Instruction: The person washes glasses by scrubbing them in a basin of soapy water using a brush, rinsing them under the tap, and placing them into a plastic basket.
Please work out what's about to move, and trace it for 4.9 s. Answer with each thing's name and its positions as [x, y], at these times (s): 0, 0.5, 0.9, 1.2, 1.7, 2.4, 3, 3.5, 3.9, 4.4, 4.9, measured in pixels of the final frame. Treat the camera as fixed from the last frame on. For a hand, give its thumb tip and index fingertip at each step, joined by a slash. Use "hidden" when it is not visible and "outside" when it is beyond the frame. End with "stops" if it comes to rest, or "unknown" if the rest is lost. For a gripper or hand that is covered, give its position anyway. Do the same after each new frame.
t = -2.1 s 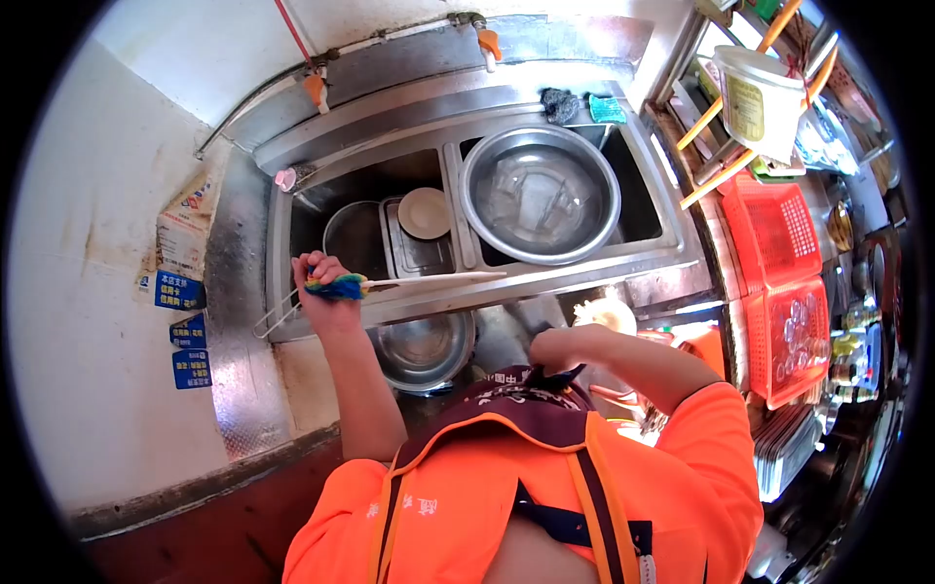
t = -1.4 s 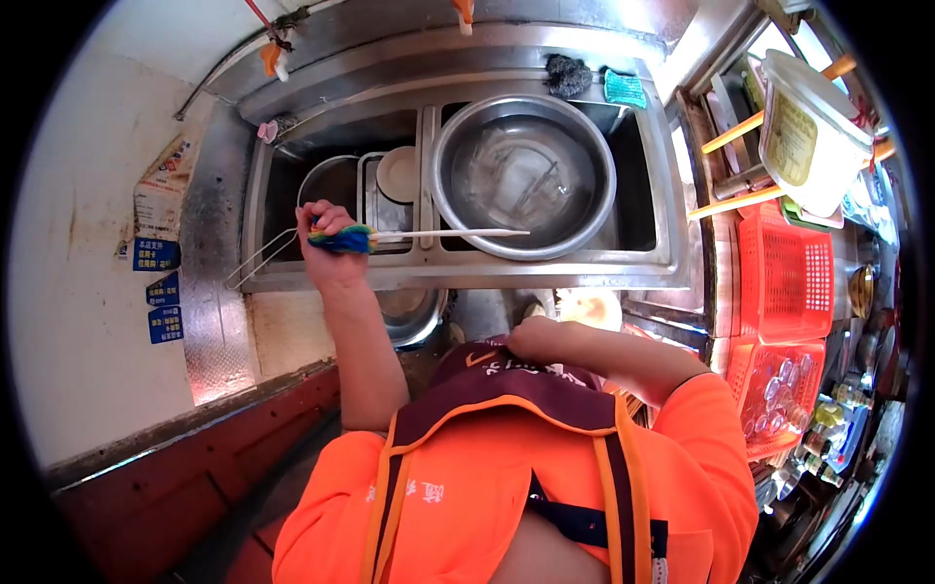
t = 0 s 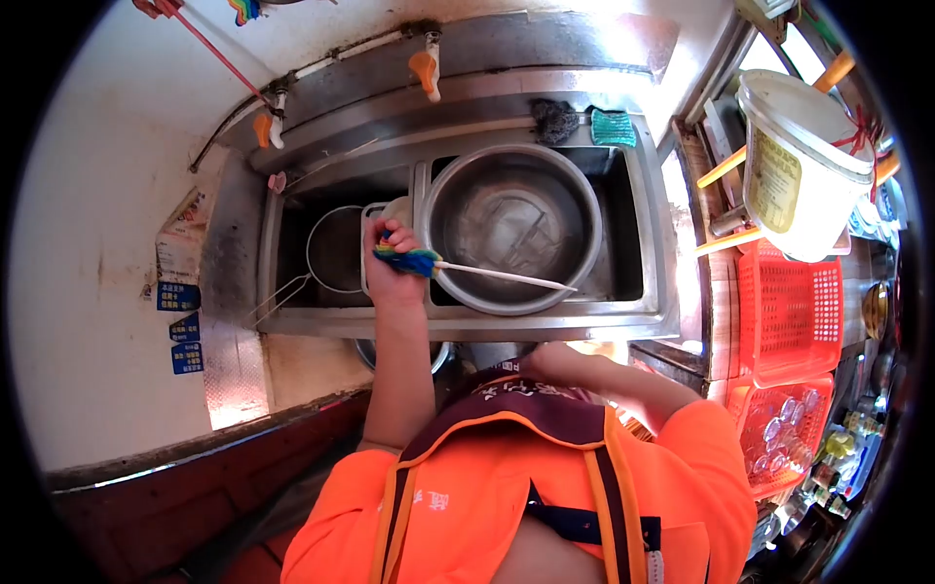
white-handled rainbow sponge brush: [467, 270] [537, 249] [576, 228] [574, 214] [566, 213] [539, 226] [564, 222] [574, 253] [559, 257] [551, 218] [506, 202]
left hand: [367, 219]/[381, 226] [440, 202]/[480, 189] [514, 198]/[520, 196] [530, 218]/[539, 198] [531, 228]/[541, 209] [462, 199]/[509, 199] [527, 267]/[512, 232] [495, 275]/[511, 234] [509, 270]/[512, 226] [460, 196]/[502, 206] [454, 194]/[499, 194]
right hand: [530, 375]/[532, 374] [599, 262]/[577, 254] [630, 274]/[613, 263] [629, 271]/[614, 262] [624, 270]/[609, 261] [569, 251]/[558, 247] [600, 242]/[588, 241] [601, 261]/[589, 267] [572, 262]/[567, 268] [573, 231]/[565, 232] [528, 225]/[522, 224]

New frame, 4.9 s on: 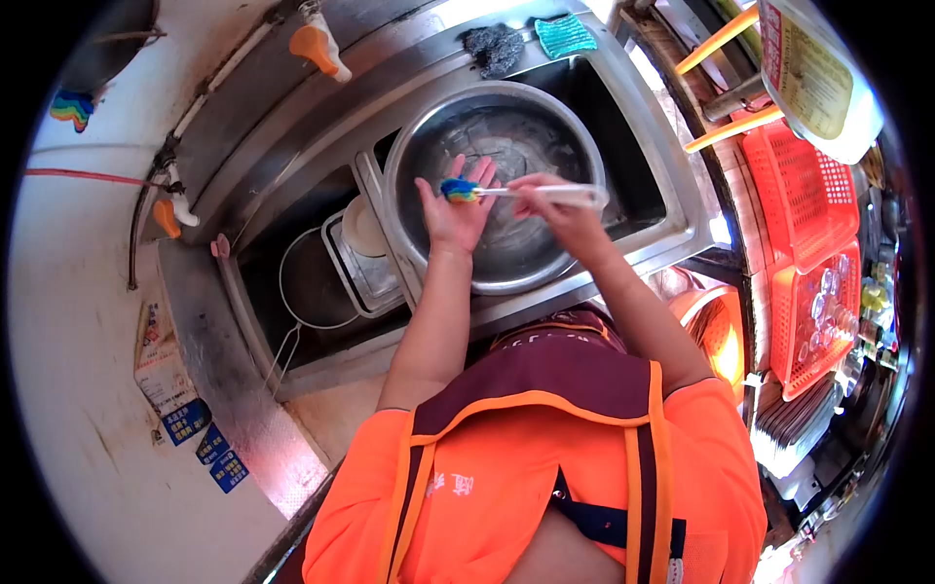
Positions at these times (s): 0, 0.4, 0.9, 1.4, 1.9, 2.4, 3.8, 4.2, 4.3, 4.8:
white-handled rainbow sponge brush: [516, 191] [514, 194] [537, 212] [552, 216] stops
left hand: [414, 177]/[466, 155] [411, 173]/[462, 150] [513, 242]/[491, 189] [416, 184]/[461, 176] [421, 218]/[455, 210] [428, 213]/[456, 196] [450, 193]/[469, 196] [451, 180]/[464, 155] [416, 174]/[434, 151] [428, 188]/[468, 154]
right hand: [526, 186]/[516, 186] [527, 199]/[517, 195] [530, 211]/[534, 207] [547, 221]/[545, 212] [484, 236]/[475, 237] [447, 240]/[442, 220] [481, 187]/[473, 204] [460, 164]/[460, 149] [428, 192]/[439, 159] [430, 181]/[430, 151]

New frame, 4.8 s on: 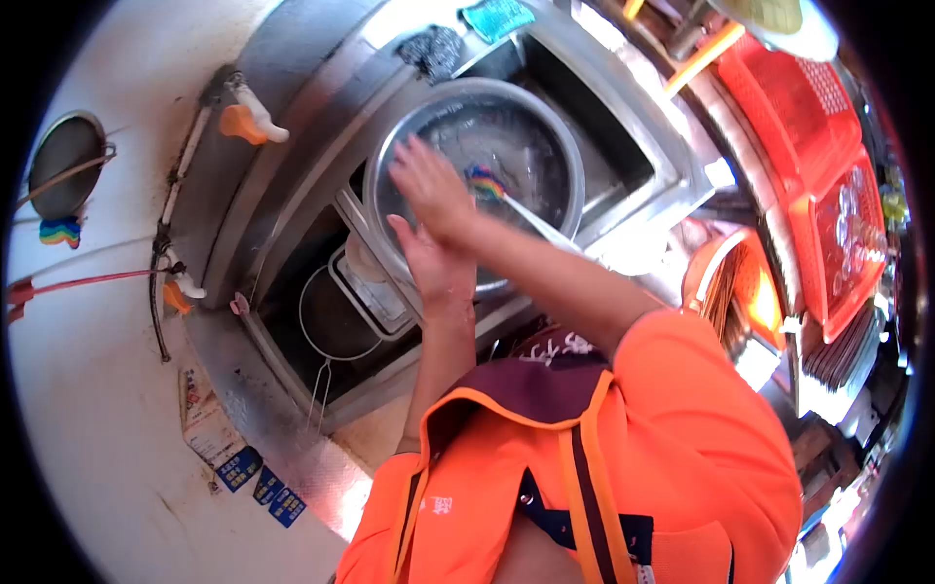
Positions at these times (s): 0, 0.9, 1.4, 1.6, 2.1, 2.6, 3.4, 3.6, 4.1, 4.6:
left hand: [386, 220]/[419, 173] [398, 180]/[411, 167] [371, 217]/[394, 172] [373, 209]/[404, 163] [424, 212]/[444, 200] [405, 171]/[420, 159] [424, 205]/[437, 199] [389, 190]/[405, 196] [388, 191]/[406, 158] [490, 205]/[481, 163]
right hand: [397, 207]/[389, 178] [414, 194]/[430, 177] [385, 206]/[378, 174] [389, 195]/[380, 168] [470, 192]/[455, 202] [441, 155]/[408, 174] [458, 191]/[442, 202] [434, 182]/[423, 203] [413, 155]/[409, 145] [544, 218]/[527, 208]

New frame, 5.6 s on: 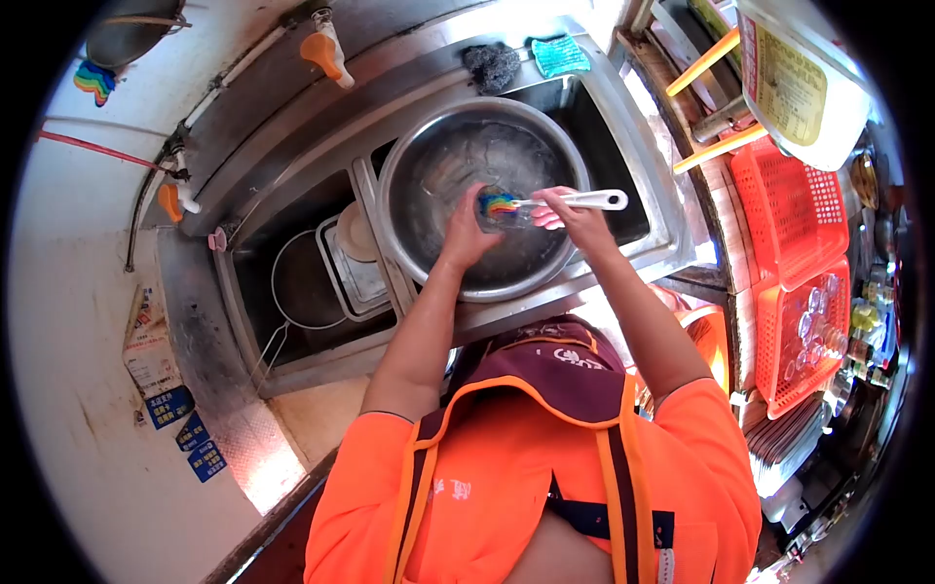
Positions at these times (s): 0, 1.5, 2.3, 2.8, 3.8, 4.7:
white-handled rainbow sponge brush: [544, 203] [516, 178] [477, 161] [464, 155] [439, 131] [472, 129]
clear drinking glass: [501, 210] [476, 210] [464, 200] [453, 200] [440, 201] [442, 207]
left hand: [502, 233]/[483, 186] [489, 223]/[457, 185] [480, 224]/[445, 185] [482, 215]/[440, 173] [470, 217]/[421, 168] [469, 223]/[421, 174]
right hand: [545, 192]/[535, 200] [508, 163]/[510, 178] [471, 150]/[473, 158] [445, 157]/[447, 166] [419, 123]/[426, 133] [456, 116]/[468, 128]

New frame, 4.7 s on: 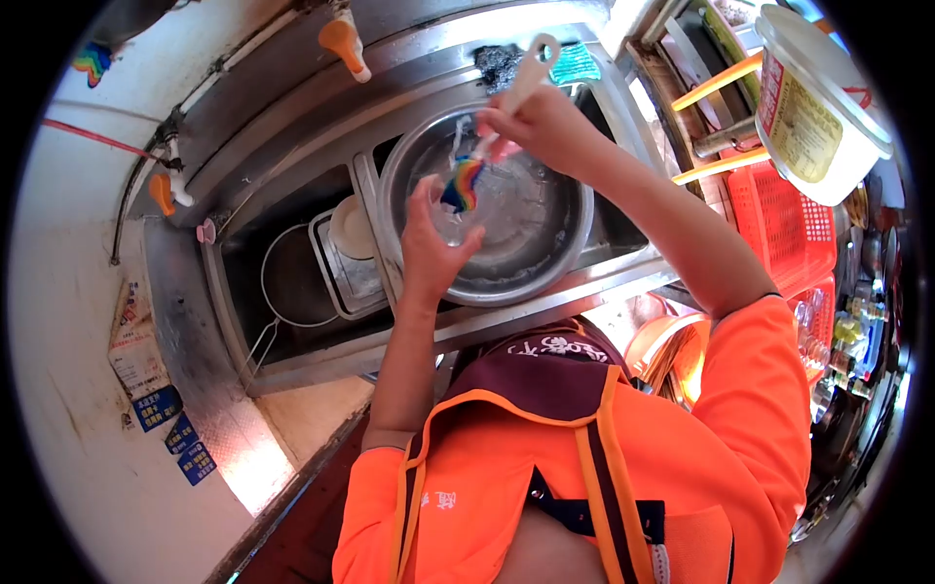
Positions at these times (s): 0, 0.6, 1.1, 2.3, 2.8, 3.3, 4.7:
white-handled rainbow sponge brush: [491, 136] [456, 131] [531, 157] [514, 172] [514, 174] [502, 158] [485, 130]
clear drinking glass: hidden hidden hidden [466, 218] [459, 195] [462, 216] [454, 217]
left hand: [480, 230]/[435, 178] [488, 244]/[451, 171] [452, 235]/[445, 182] [488, 244]/[453, 177] [477, 220]/[431, 166] [487, 247]/[451, 172] [475, 245]/[434, 174]
right hand: [480, 122]/[489, 135] [435, 124]/[445, 124] [530, 132]/[527, 153] [496, 180]/[504, 184] [493, 159]/[501, 173] [472, 157]/[491, 163] [462, 117]/[479, 131]

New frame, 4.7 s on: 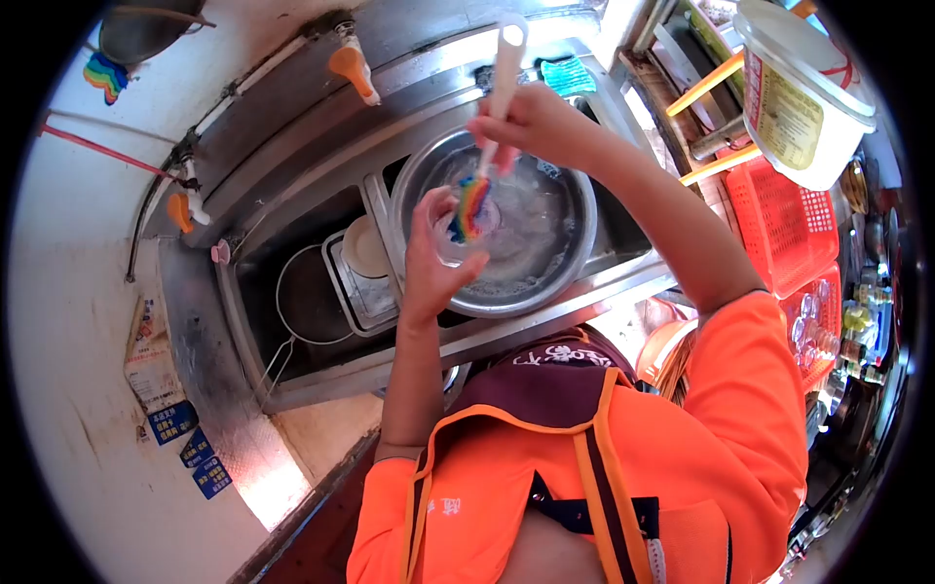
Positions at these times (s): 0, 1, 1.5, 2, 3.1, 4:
white-handled rainbow sponge brush: [489, 146] [495, 159] [502, 159] [497, 165] [556, 238] [501, 196]
left hand: [485, 255]/[444, 190] [483, 261]/[444, 196] [484, 271]/[449, 206] [482, 273]/[446, 206] [483, 264]/[480, 222] [492, 251]/[459, 196]
right hand: [468, 134]/[484, 147] [482, 134]/[493, 150] [487, 132]/[493, 147] [484, 138]/[493, 157] [540, 235]/[550, 242] [486, 198]/[488, 199]

